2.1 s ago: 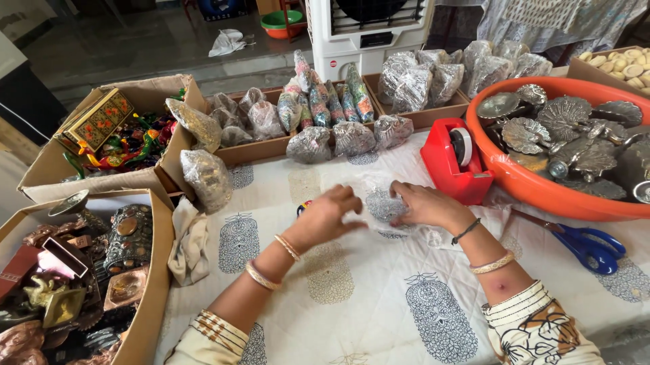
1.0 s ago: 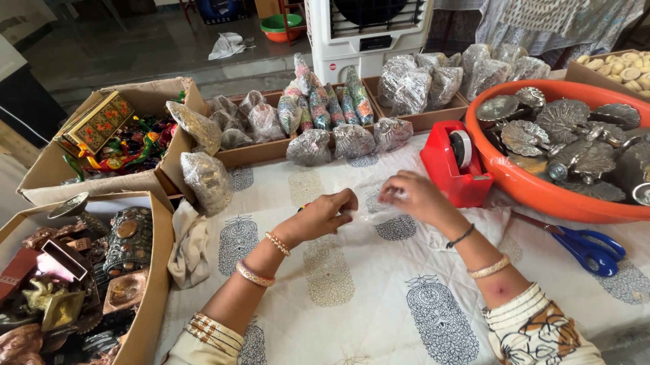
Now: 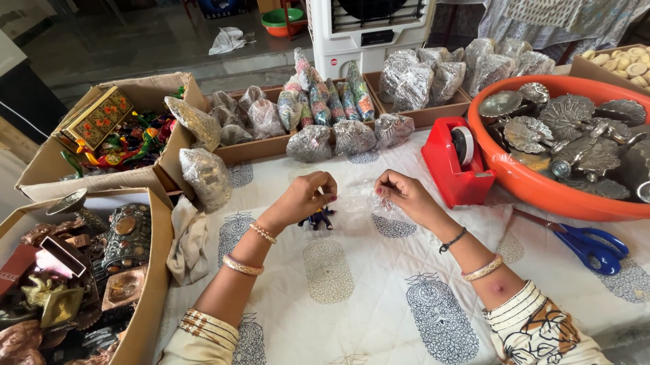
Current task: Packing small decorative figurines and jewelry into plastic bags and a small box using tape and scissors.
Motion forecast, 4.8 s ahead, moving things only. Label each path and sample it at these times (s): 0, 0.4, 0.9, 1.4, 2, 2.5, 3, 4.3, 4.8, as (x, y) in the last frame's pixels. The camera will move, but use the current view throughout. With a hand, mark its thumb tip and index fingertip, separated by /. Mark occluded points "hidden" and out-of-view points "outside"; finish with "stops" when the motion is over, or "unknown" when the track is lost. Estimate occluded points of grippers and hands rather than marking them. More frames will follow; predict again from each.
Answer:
clear bubble wrap bag: (355, 208) (354, 218) (352, 211) (367, 250) (373, 235) (357, 233) stops
small painted elephant figurine: (318, 217) (318, 217) (318, 217) (318, 217) (304, 213) (298, 212) (156, 138) hidden hidden
left hand: (333, 196)/(330, 190) (357, 200)/(353, 194) (343, 186)/(338, 186) (377, 235)/(372, 214) (342, 196)/(341, 176) (318, 219)/(304, 194) (211, 134)/(170, 114) (166, 138)/(156, 149) (167, 148)/(156, 157)
right hand: (377, 191)/(379, 193) (366, 211)/(368, 199) (372, 211)/(370, 197) (379, 230)/(368, 204) (386, 190)/(390, 186) (357, 249)/(348, 219) (354, 248)/(345, 221) (350, 240)/(342, 217) (349, 241)/(341, 217)

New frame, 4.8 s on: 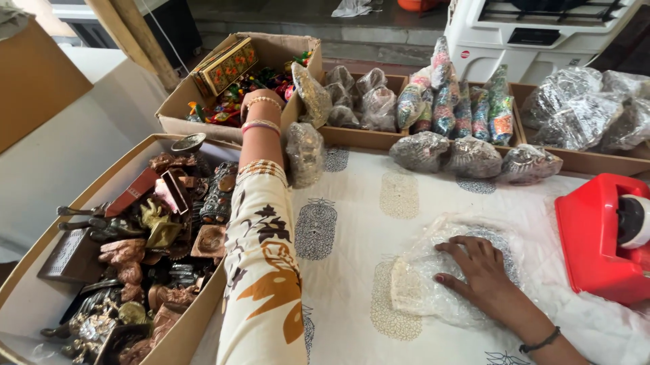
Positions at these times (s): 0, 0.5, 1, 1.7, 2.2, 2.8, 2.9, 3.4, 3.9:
small copper figurine: hidden hidden hidden hidden (257, 66) (231, 75) (229, 84) (186, 127) (140, 173)
left hand: (281, 110)/(269, 114) (278, 106)/(276, 100) (282, 104)/(273, 91) (274, 95)/(273, 93) (234, 46)/(242, 51) (211, 48)/(224, 46) (216, 67)/(226, 67) (213, 152)/(214, 151) (146, 221)/(133, 207)
right hand: (438, 278)/(437, 247) (438, 280)/(438, 247) (439, 279)/(438, 246) (438, 281)/(438, 250) (437, 279)/(438, 249) (435, 283)/(436, 252) (434, 283)/(435, 253) (433, 277)/(434, 249) (435, 263)/(429, 239)

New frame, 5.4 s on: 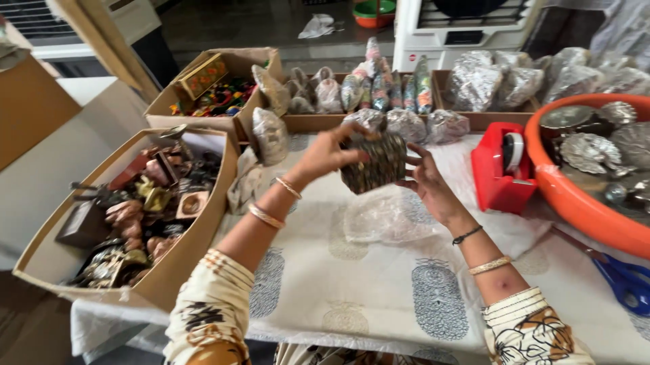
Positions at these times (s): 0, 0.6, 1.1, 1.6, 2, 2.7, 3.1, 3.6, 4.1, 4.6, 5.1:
ornate metal jewelry box with red lining: (373, 162) (401, 174) (397, 180) (393, 179) (389, 176) (384, 181) (388, 178) (389, 176) (386, 171) (388, 171) (376, 164)
white wiping cloth: (503, 231) (503, 231) (503, 231) (503, 231) (483, 226) (381, 143) (412, 154) (405, 140) (413, 174) (389, 176) (413, 178)
left hand: (367, 158)/(371, 137) (397, 191)/(395, 153) (396, 169)/(391, 150) (370, 152)/(372, 149) (373, 163)/(368, 142) (368, 163)/(371, 140) (373, 158)/(373, 143) (375, 160)/(378, 144) (372, 157)/(374, 143) (375, 158)/(374, 144) (352, 138)/(365, 131)
right hand: (420, 168)/(407, 145) (406, 178)/(411, 165) (406, 195)/(410, 167) (405, 202)/(411, 164) (459, 207)/(468, 188) (391, 168)/(379, 161) (412, 170)/(409, 165) (406, 141)/(410, 142) (381, 191)/(388, 192) (377, 179)/(386, 179) (418, 149)/(395, 146)

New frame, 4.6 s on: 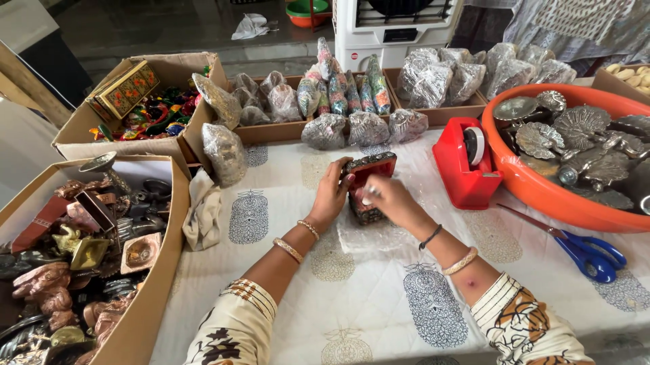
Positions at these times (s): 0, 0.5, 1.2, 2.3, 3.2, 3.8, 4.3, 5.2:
ornate metal jewelry box with red lining: (370, 187) (357, 180) (363, 170) (375, 172) (379, 174) (379, 173) (394, 170) (379, 181)
white wiping cloth: (374, 193) (397, 191) (426, 188) (490, 211) stops
left hand: (353, 174)/(350, 158) (328, 156)/(339, 146) (331, 156)/(334, 135) (352, 163)/(354, 141) (380, 205)/(383, 169) (380, 201)/(381, 172) (379, 193)/(363, 147) (339, 186)/(346, 169)
right hand: (358, 195)/(366, 194) (397, 161)/(370, 158) (413, 160)/(424, 169) (407, 177)/(384, 169) (410, 171)/(391, 174) (411, 170)/(391, 173) (406, 175)/(410, 152) (384, 204)/(389, 172)

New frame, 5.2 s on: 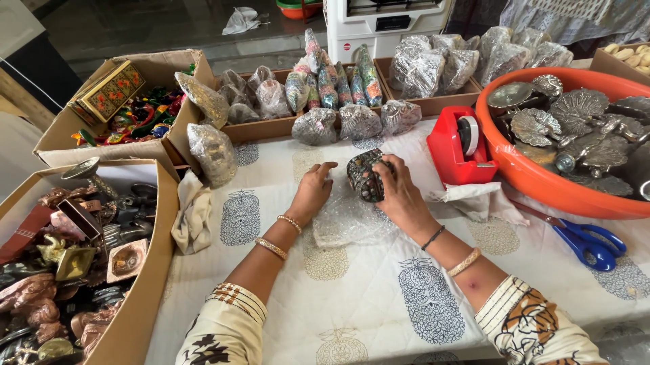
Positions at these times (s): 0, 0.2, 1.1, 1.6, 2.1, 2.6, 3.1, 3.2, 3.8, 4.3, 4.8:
clear bubble wrap bag: (353, 215) (352, 213) (357, 217) (372, 207) (363, 215) (359, 211) (360, 213) (360, 213) (361, 208) (354, 208) (353, 196)
ornate metal jewelry box with red lining: (368, 175) (367, 180) (360, 186) (367, 186) (367, 195) (365, 193) (367, 193) (367, 193) (360, 191) stops
left hand: (328, 182)/(335, 164) (327, 180)/(334, 162) (359, 187)/(356, 152) (365, 203)/(368, 169) (349, 212)/(376, 183) (363, 209)/(363, 165) (361, 210)/(369, 186) (360, 211)/(364, 178) (314, 179)/(321, 149) (345, 165)/(339, 166) (370, 210)/(376, 186)
right hand: (374, 199)/(377, 166) (373, 208)/(372, 169) (359, 204)/(370, 185) (391, 192)/(394, 169) (398, 175)/(400, 161) (390, 171)/(388, 167) (380, 188)/(378, 176) (382, 181)/(382, 178) (371, 206)/(358, 178) (369, 210)/(360, 186) (378, 198)/(368, 172)

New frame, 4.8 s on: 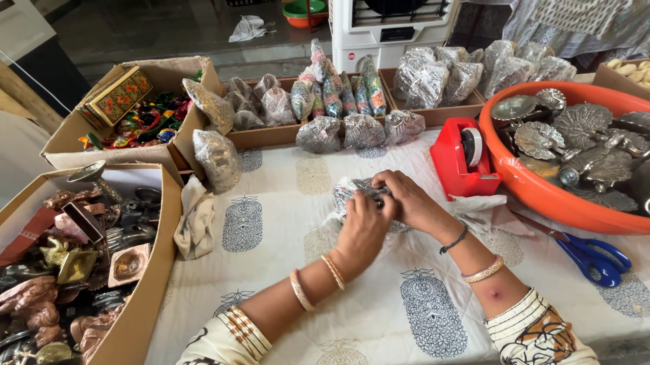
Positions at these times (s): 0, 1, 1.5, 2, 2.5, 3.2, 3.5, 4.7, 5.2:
clear bubble wrap bag: (357, 205) (361, 212) (360, 220) (370, 218) (375, 221) (382, 222) (375, 225) (369, 215) (378, 199)
ornate metal jewelry box with red lining: (366, 201) (362, 204) (363, 210) (367, 207) (372, 205) (374, 211) (372, 207) (383, 203) (381, 201)
left hand: (374, 220)/(381, 195) (345, 183)/(345, 180) (350, 191)/(349, 183) (357, 206)/(350, 173) (360, 203)/(360, 173) (361, 204)/(369, 188) (353, 194)/(356, 171) (351, 210)/(350, 172) (368, 171)/(365, 166)
right hand: (382, 207)/(373, 182) (373, 216)/(359, 199) (372, 215)/(362, 192) (383, 178)/(384, 176) (386, 180)/(384, 173) (401, 191)/(400, 186) (376, 224)/(375, 173) (395, 218)/(386, 175) (387, 220)/(386, 172)

